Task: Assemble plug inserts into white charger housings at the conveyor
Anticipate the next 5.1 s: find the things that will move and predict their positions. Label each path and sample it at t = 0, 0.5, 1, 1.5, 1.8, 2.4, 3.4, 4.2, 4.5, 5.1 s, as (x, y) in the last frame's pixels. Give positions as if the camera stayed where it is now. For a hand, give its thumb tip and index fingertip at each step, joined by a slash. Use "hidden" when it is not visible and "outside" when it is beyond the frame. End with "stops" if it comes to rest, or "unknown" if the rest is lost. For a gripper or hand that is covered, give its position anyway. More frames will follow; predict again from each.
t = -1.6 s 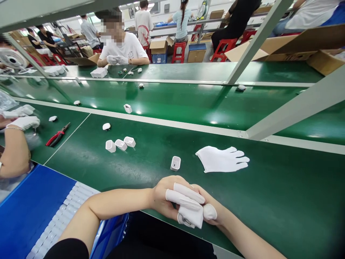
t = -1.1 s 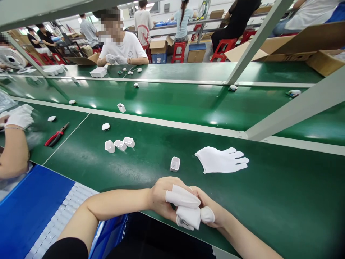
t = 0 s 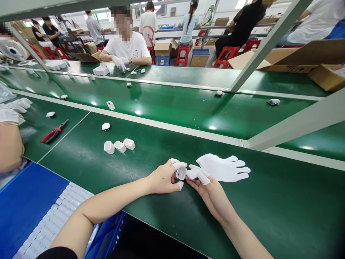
white pronged plug insert: (192, 174) (186, 176) (185, 176) (185, 175) (185, 175) (190, 176) (185, 176) stops
left hand: (181, 185)/(186, 165) (181, 188)/(186, 170) stops
right hand: (198, 170)/(190, 166) (187, 183)/(188, 168) (186, 181)/(185, 168) (186, 181)/(185, 169) (186, 181)/(185, 169) (190, 181)/(191, 167) (186, 180)/(185, 168) stops

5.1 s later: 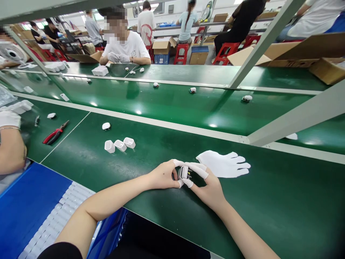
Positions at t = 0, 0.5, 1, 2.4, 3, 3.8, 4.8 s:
white charger housing: (181, 173) (181, 173) (182, 172) (187, 176) (191, 176) (186, 176) (195, 206)
white pronged plug insert: (185, 172) (185, 172) (185, 172) (189, 174) (191, 176) hidden hidden
left hand: (182, 185)/(187, 168) (181, 185)/(188, 167) (182, 185)/(188, 168) (184, 181)/(191, 167) (189, 186)/(189, 162) (185, 182)/(184, 169) (178, 203)/(178, 189)
right hand: (186, 177)/(185, 165) (187, 177)/(185, 165) (185, 177)/(185, 165) (185, 177)/(183, 166) (191, 174)/(188, 165) (184, 176)/(186, 169) (200, 205)/(195, 202)

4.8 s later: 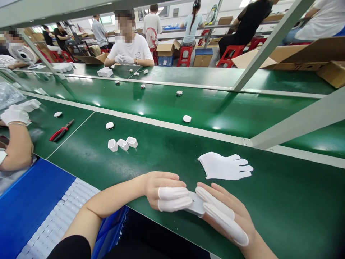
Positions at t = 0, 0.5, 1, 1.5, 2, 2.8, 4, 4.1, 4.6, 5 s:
white charger housing: (195, 204) (195, 209) (184, 170) (170, 143) (152, 106) stops
white charger housing: (132, 142) (132, 142) (132, 142) (119, 144) (162, 144) (179, 164) (182, 161) stops
white pronged plug insert: (187, 119) (187, 119) (187, 119) (187, 119) (147, 110) (196, 172) (188, 182) stops
left hand: (179, 201)/(178, 188) (174, 214)/(174, 210) (185, 179)/(185, 166) (138, 140)/(133, 138) (160, 150)/(159, 148) (179, 172)/(184, 162) (192, 188)/(196, 176) (192, 189)/(196, 177) (190, 188)/(196, 175) (190, 193)/(196, 172)
right hand: (200, 204)/(195, 201) (207, 210)/(195, 208) (187, 179)/(188, 170) unknown

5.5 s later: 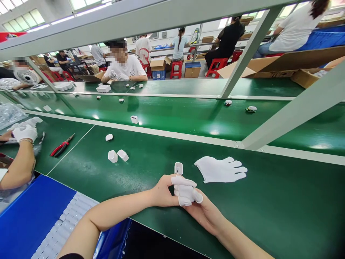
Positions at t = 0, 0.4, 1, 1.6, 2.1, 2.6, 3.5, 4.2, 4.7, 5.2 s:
white charger housing: (178, 168) (178, 168) (178, 168) (178, 168) (178, 168) (178, 168) (178, 168) (178, 168) (178, 166) (183, 176)
white pronged plug insert: (186, 192) (185, 193) (181, 190) (181, 185) (181, 184) (186, 185) (186, 187) (187, 191) (185, 201) (186, 175)
left hand: (190, 205)/(194, 185) (191, 198)/(194, 189) (186, 182)/(189, 188) (187, 187)/(191, 179) (186, 182)/(190, 178) (184, 194)/(188, 175) (183, 183)/(193, 180) (188, 195)/(193, 188) (177, 177)/(185, 171) (184, 187)/(185, 162)
right hand: (190, 189)/(179, 189) (187, 186)/(174, 182) (186, 185)/(175, 184) (187, 180)/(176, 178) (185, 181)/(176, 179) (193, 181)/(182, 180) (193, 183)/(179, 182) (193, 185)/(178, 180) (194, 208)/(176, 188) (186, 182)/(188, 168)

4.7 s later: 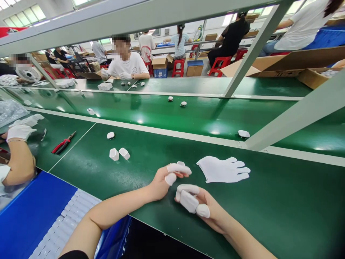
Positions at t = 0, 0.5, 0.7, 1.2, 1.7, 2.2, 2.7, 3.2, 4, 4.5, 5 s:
white charger housing: (181, 165) (185, 176) (183, 177) (183, 178) (182, 178) (184, 178) (185, 178) (186, 180) (185, 179) (188, 185) (194, 200)
white pronged plug insert: (189, 201) (190, 175) (187, 176) (187, 178) (186, 178) (188, 178) (187, 179) (189, 183) hidden hidden hidden
left hand: (181, 177)/(188, 170) (187, 187)/(188, 161) (186, 189)/(188, 162) (185, 189)/(188, 162) (186, 189)/(188, 163) (187, 186)/(188, 164) (187, 186)/(189, 165) (184, 186)/(185, 176) (184, 185)/(185, 174) (183, 191)/(189, 178) (179, 209)/(184, 203)
right hand: (198, 208)/(179, 188) (189, 182)/(190, 167) (188, 182)/(187, 168) (187, 183)/(185, 169) (187, 183)/(185, 171) (186, 182)/(183, 171) (188, 185)/(185, 171) (190, 188)/(187, 175) (187, 187)/(187, 174) (194, 190)/(190, 177) (202, 211)/(197, 207)

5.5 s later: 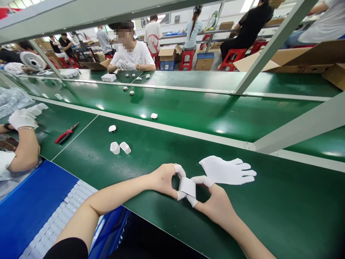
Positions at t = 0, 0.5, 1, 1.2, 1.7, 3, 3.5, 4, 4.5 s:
white charger housing: (187, 187) (180, 162) (212, 133) (208, 136) stops
white pronged plug insert: (112, 128) (112, 128) (111, 126) (129, 123) (195, 171) (196, 185) (195, 189) (198, 193) (199, 196)
left hand: (181, 195)/(183, 179) (170, 157)/(163, 148) (115, 128)/(112, 124) (132, 128)/(130, 118) (148, 154)/(143, 136) (196, 197)/(204, 180) (200, 203)/(203, 181) (202, 209)/(203, 187) (202, 209)/(205, 188)
right hand: (192, 194)/(189, 183) (189, 154)/(188, 146) (206, 126)/(213, 119) (196, 132)/(194, 125) (205, 173)/(194, 173) (202, 193)/(194, 173) (205, 188)/(187, 180) (210, 198)/(192, 188) (210, 191)/(197, 189)

